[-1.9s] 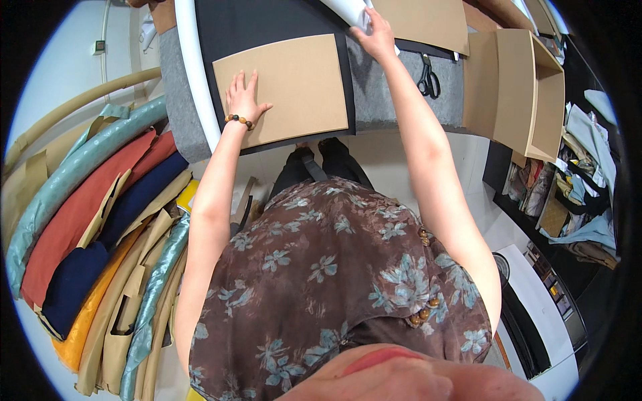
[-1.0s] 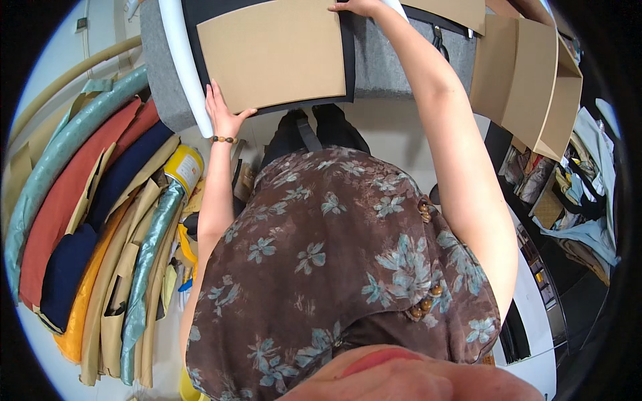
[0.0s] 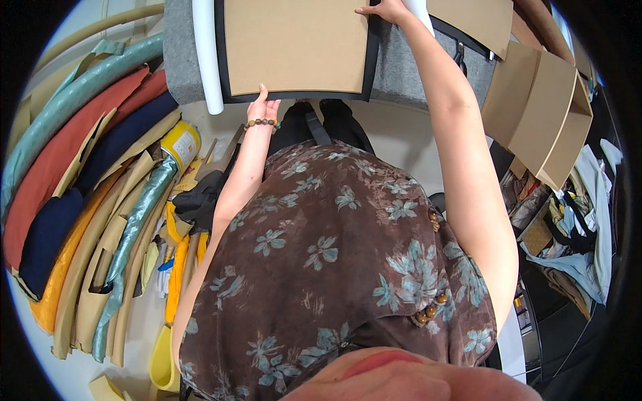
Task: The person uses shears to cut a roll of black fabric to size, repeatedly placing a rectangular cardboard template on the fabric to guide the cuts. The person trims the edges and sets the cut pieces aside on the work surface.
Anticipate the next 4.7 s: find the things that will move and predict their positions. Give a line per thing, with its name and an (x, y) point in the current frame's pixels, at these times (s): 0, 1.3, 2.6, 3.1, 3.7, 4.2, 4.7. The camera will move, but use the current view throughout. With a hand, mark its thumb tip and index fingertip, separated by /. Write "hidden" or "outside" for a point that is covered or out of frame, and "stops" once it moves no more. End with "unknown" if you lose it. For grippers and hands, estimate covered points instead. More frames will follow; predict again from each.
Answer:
white-backed black fabric roll: (206, 45) (206, 47) (205, 55) outside stops
left hand: (260, 84)/(265, 86) (232, 90)/(232, 94) (251, 86)/(255, 89) (297, 66)/(278, 48) (253, 48)/(217, 35) (251, 48)/(218, 34) (246, 51)/(215, 35)

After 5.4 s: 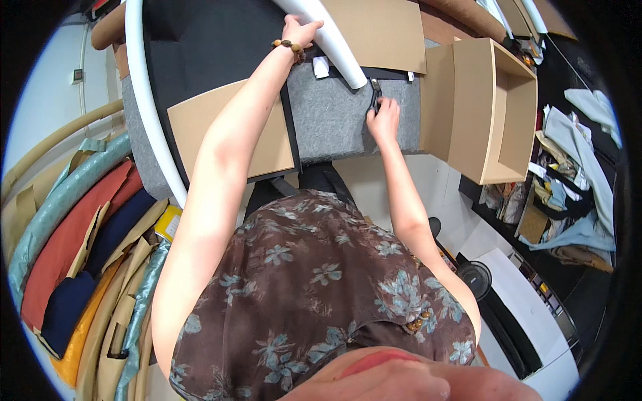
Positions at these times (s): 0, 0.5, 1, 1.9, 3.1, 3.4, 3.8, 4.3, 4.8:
black-handled shears: (376, 96) (368, 161) (283, 67) (297, 70) (291, 72) (291, 72) (288, 72) stops
white-backed black fabric roll: (216, 38) (195, 51) (219, 45) (199, 50) (196, 58) stops
left hand: (322, 20)/(305, 18) (317, 11)/(318, 11) (396, 17)/(384, 14) (263, 85)/(268, 85) stops
right hand: (373, 108)/(381, 98) (375, 184)/(382, 179) (307, 69)/(313, 69) (321, 70)/(331, 70) (313, 71)/(318, 73) (312, 71)/(317, 72) (311, 70)/(314, 71) (310, 70)/(315, 73) (308, 71)/(310, 73)

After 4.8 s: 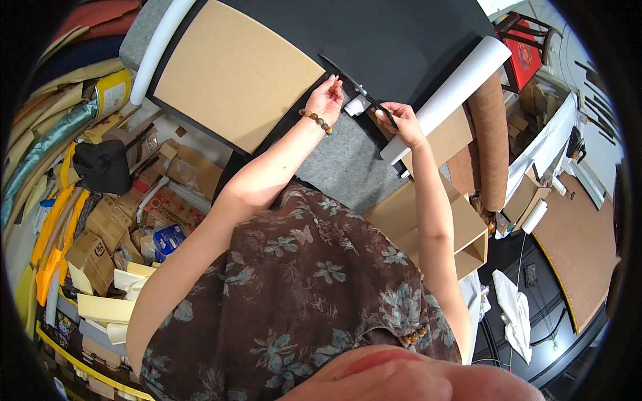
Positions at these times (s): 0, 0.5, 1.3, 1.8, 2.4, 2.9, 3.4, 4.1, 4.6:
black-handled shears: (363, 92) (349, 79) (346, 74) (350, 69) (354, 68) (354, 67) (354, 67) (353, 69) (350, 70)
white-backed black fabric roll: (349, 24) (353, 20) (326, 0) (326, 0) (319, 2) (335, 0) (352, 8) stops
left hand: (331, 75)/(334, 78) (331, 77)/(334, 79) (292, 94)/(279, 61) (299, 95)/(283, 62) (222, 112)/(220, 127) (221, 108)/(217, 121) (216, 104)/(205, 113) (266, 104)/(255, 57) unknown
right hand: (377, 112)/(375, 111) (364, 98)/(363, 97) (360, 92)/(359, 94) (370, 88)/(366, 88) (372, 86)/(368, 87) (371, 85)/(368, 87) (369, 84)/(371, 89) (368, 88)/(367, 88) (366, 89)/(365, 90)

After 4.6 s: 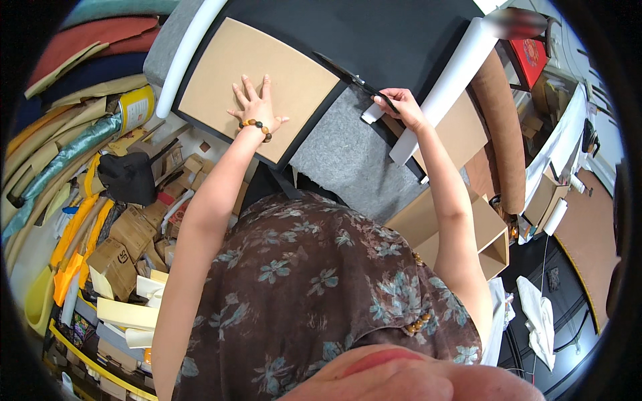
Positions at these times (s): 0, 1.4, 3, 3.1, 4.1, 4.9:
black-handled shears: (359, 82) (342, 74) (279, 28) (279, 28) (311, 43) (197, 148)
white-backed black fabric roll: (346, 22) (346, 22) (346, 22) (346, 22) (346, 22) (220, 14)
right hand: (376, 99)/(375, 100) (354, 87)/(354, 88) (288, 39)/(292, 42) (288, 39)/(291, 42) (310, 72)/(323, 69) (184, 171)/(190, 172)

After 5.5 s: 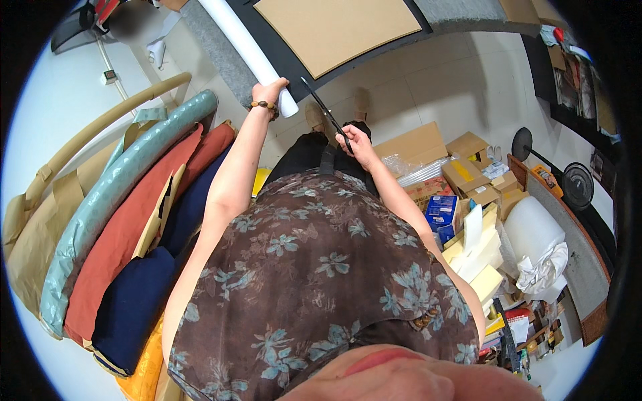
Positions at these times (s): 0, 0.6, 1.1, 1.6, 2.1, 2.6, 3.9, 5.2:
black-handled shears: (329, 115) (330, 113) (322, 103) (309, 82) (295, 55) (286, 34) outside (270, 3)
white-backed black fabric roll: (241, 35) (245, 31) (242, 30) (244, 30) (246, 24) (249, 3) outside outside
left hand: (285, 81)/(277, 84) (289, 80)/(278, 83) (288, 82)/(278, 85) (291, 83)/(283, 86) (297, 84)/(290, 86) (303, 87)/(295, 88) (284, 104)/(278, 104) (279, 113)/(273, 115)
right hand: (337, 136)/(340, 137) (338, 136)/(340, 136) (330, 125)/(333, 127) (315, 103)/(319, 104) (300, 76)/(306, 78) (288, 52)/(296, 55) outside outside

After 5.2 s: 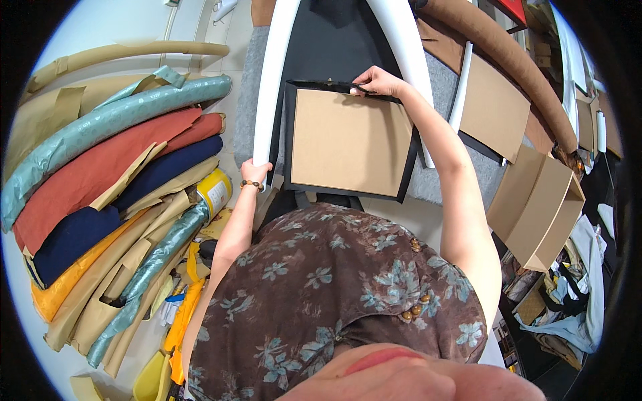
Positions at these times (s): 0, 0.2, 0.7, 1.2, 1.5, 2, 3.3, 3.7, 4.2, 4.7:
rectangular cardboard template: (350, 141) (350, 141) (350, 141) (338, 136) (338, 127) (340, 147) (429, 77) (421, 76) (436, 81) (445, 92)
black-handled shears: (335, 85) (335, 84) (430, 115) (449, 183) (401, 165) stops
white-backed black fabric roll: (334, 43) (333, 43) (335, 52) (333, 44) (333, 44) (333, 44) (333, 44) (333, 44) (333, 44) (281, 41)
cut rectangle of black fabric: (350, 142) (350, 142) (350, 142) (343, 141) (343, 133) (346, 152) (430, 79) (421, 78) (435, 82) (445, 93)
left hand: (269, 165)/(262, 160) (269, 165)/(262, 161) (266, 163)/(250, 157) (284, 137)/(270, 135) (293, 131)/(274, 129) (282, 141)/(282, 138) (369, 65)/(361, 56) (376, 78)/(366, 70) (388, 89)/(384, 73) (231, 101)/(212, 99)
right hand: (353, 92)/(352, 91) (351, 93)/(350, 91) (414, 133)/(423, 122) (422, 183)/(431, 184) (373, 161)/(391, 167) (372, 181)/(377, 182) (457, 114)/(473, 120) (459, 110)/(476, 122) (473, 109)/(474, 118) (403, 88)/(424, 78)

